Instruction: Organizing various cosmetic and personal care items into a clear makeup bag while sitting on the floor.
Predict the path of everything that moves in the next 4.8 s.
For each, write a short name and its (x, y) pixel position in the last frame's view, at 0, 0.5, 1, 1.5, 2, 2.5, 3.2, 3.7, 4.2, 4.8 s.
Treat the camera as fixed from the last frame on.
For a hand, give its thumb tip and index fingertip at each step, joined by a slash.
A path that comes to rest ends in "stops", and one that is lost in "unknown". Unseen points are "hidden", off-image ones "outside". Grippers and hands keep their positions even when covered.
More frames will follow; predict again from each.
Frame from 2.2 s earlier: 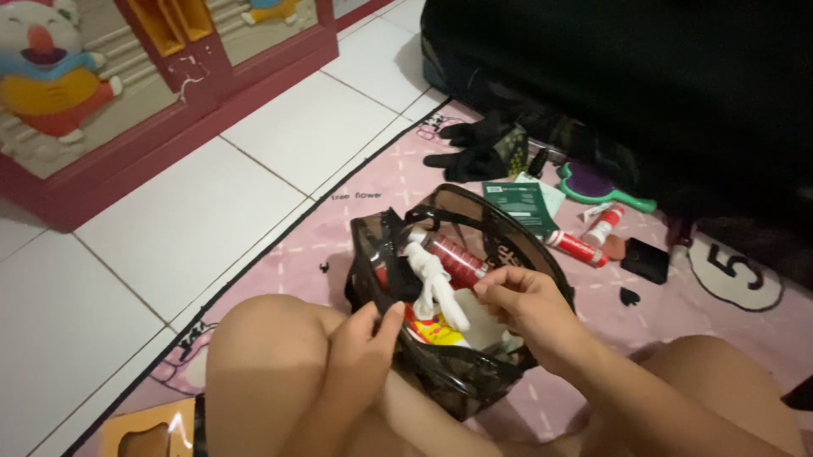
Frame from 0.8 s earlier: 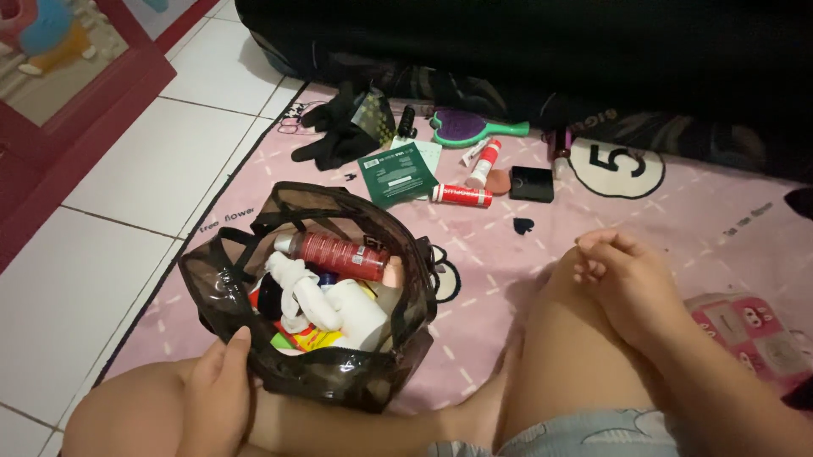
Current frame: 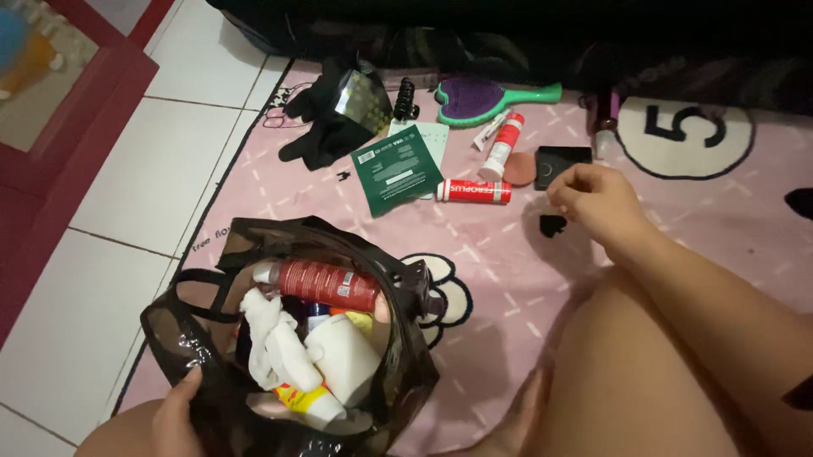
round pink makeup puff: (520, 168) (521, 174) (531, 184) (544, 196) (535, 223) (521, 263) (309, 332) (292, 377) (258, 371) (258, 371)
dark transparent makeup bag: (295, 343) (288, 363) (287, 355) (286, 342) (281, 359) (265, 384) (247, 406) (238, 418) (252, 410) (269, 369)
left hand: (192, 389)/(216, 375) (178, 399)/(181, 389) unknown
right hand: (559, 195)/(555, 195) (531, 184)/(536, 162) (514, 195)/(508, 170) (532, 199)/(550, 202) (590, 253)/(592, 254) (510, 263)/(505, 289) (297, 383)/(286, 352) (279, 400)/(281, 375) (284, 424)/(275, 414) (496, 339)/(487, 336)

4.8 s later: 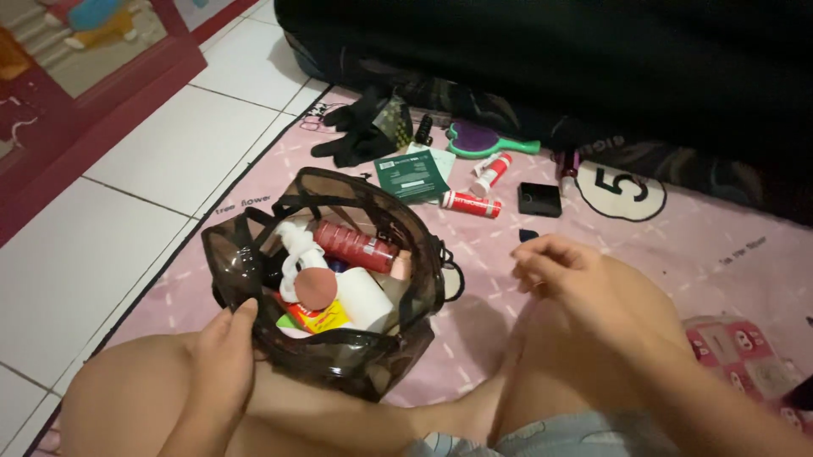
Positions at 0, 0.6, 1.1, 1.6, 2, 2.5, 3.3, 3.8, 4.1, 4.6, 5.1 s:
red Feroplus tube with white cap: (471, 204) (471, 204) (471, 204) (471, 204) (479, 212) (496, 202) (517, 227) (492, 228) (477, 213) (412, 232) (348, 280)
dark transparent makeup bag: (330, 286) (332, 280) (329, 282) (309, 313) (298, 323) (327, 294) (332, 284) (328, 288) (325, 288) (322, 291) (318, 294)
left hand: (251, 304)/(269, 316) (252, 302)/(272, 319) (250, 299)/(270, 305) (228, 317)/(244, 316) (219, 327)/(233, 327) (250, 296)/(268, 302) (254, 309)/(264, 337) (257, 317)/(262, 345) (255, 317)/(261, 345) (255, 321)/(259, 347) (254, 323)/(257, 347)
right hand: (523, 258)/(515, 260) (569, 261)/(561, 260) (526, 229)/(524, 229) (511, 211)/(516, 195) (502, 217)/(500, 202) (511, 217)/(515, 203) (526, 260)/(520, 247) (506, 257)/(499, 250) (502, 214)/(497, 214) (398, 183)/(372, 213) (343, 292)/(337, 276)

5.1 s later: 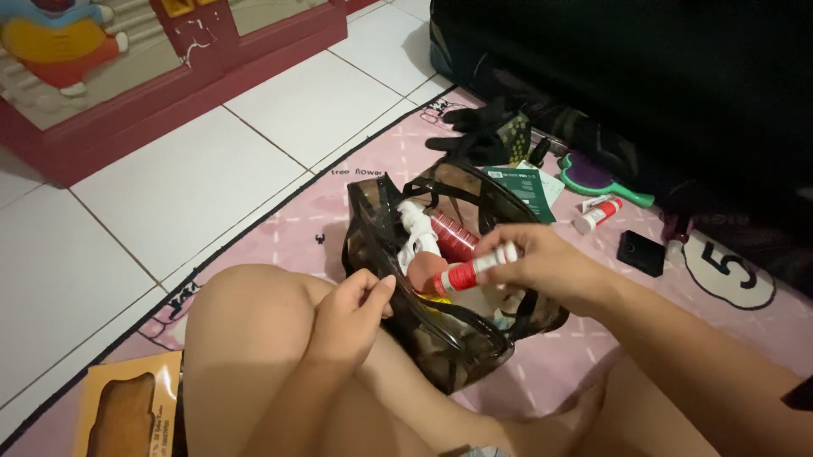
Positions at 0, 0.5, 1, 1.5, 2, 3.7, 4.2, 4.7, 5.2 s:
red Feroplus tube with white cap: (473, 270) (520, 258) (497, 247) (493, 285) (500, 287) stops
black square compact: (642, 253) (642, 253) (642, 253) (642, 253) (642, 253) (642, 253) (642, 253) (656, 257) (657, 267)
dark transparent makeup bag: (451, 274) (449, 274) (449, 276) (448, 276) (453, 275) (429, 278) stops
left hand: (390, 281)/(382, 303) (392, 280)/(384, 303) (391, 280)/(385, 304) (392, 281)/(385, 303) (390, 280)/(384, 302) (356, 250)/(376, 253) unknown
right hand: (484, 278)/(476, 262) (538, 201)/(506, 233) (517, 204)/(484, 212) (488, 276)/(489, 250) (543, 232)/(540, 232) (668, 259)/(668, 259) (660, 255)/(683, 257) (640, 264)/(682, 251) (646, 267)/(677, 268)

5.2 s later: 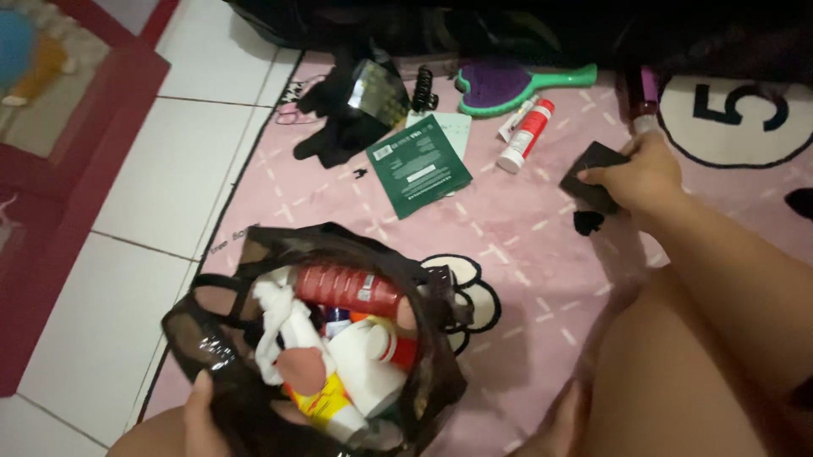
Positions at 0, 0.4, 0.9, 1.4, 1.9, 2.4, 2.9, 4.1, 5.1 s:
black square compact: (596, 175) (559, 207) (475, 302) (401, 334) (326, 381) (327, 386) (329, 430) (347, 400) (345, 425)
dark transparent makeup bag: (318, 345) (302, 343) (294, 381) (268, 415) (261, 416) (242, 426) (250, 417) (248, 421) (265, 408)
left hand: (210, 406)/(251, 381) (188, 380)/(233, 371) (206, 433)/outside outside outside outside outside outside outside
right hand: (584, 178)/(625, 158) (574, 211)/(577, 205) (482, 337)/(471, 298) (395, 384)/(379, 321) (282, 404)/(270, 376) (287, 422)/(271, 410) outside outside/(298, 428) outside

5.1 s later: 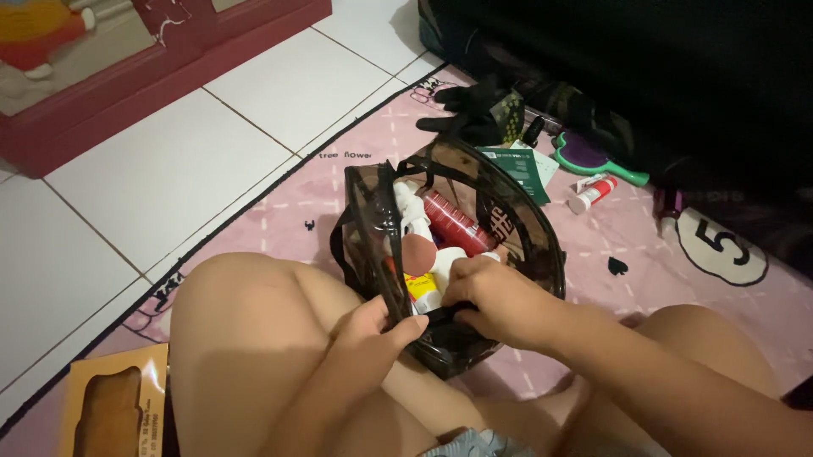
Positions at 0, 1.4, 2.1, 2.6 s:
black square compact: (455, 315) (444, 328) (452, 320) (452, 320)
right hand: (463, 322)/(446, 307) (477, 348)/(433, 340) (479, 329)/(469, 324) (523, 323)/(522, 311)

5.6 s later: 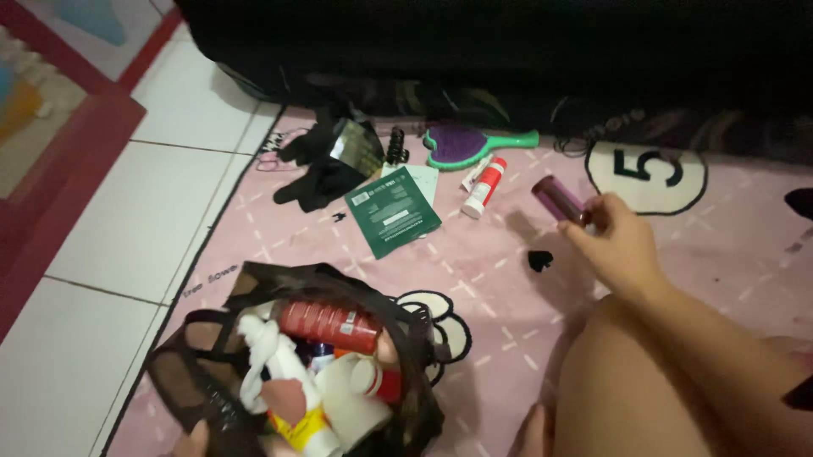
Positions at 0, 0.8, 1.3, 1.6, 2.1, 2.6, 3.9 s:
brown spray bottle with purple label: (563, 204) (466, 365) (384, 418) (435, 389) (404, 380) (275, 364) (288, 322)
dark transparent makeup bag: hidden (306, 406) (292, 435) (298, 432) (297, 427) (270, 437) (272, 418)
right hand: (564, 226)/(586, 210) (493, 383)/(486, 337) (388, 398)/(367, 362) (437, 353)/(418, 358) (411, 360)/(389, 348) (281, 388)/(280, 351) (291, 336)/(276, 307)

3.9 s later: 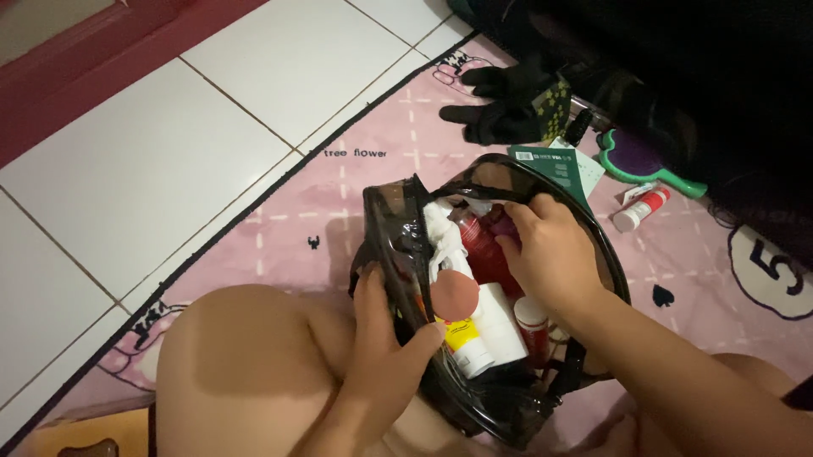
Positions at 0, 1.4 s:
brown spray bottle with purple label: (500, 226) (518, 241)
dark transparent makeup bag: (489, 298) (468, 299)
left hand: (435, 328)/(388, 258) (407, 320)/(402, 288)
right hand: (501, 239)/(505, 206) (719, 419)/(712, 410)

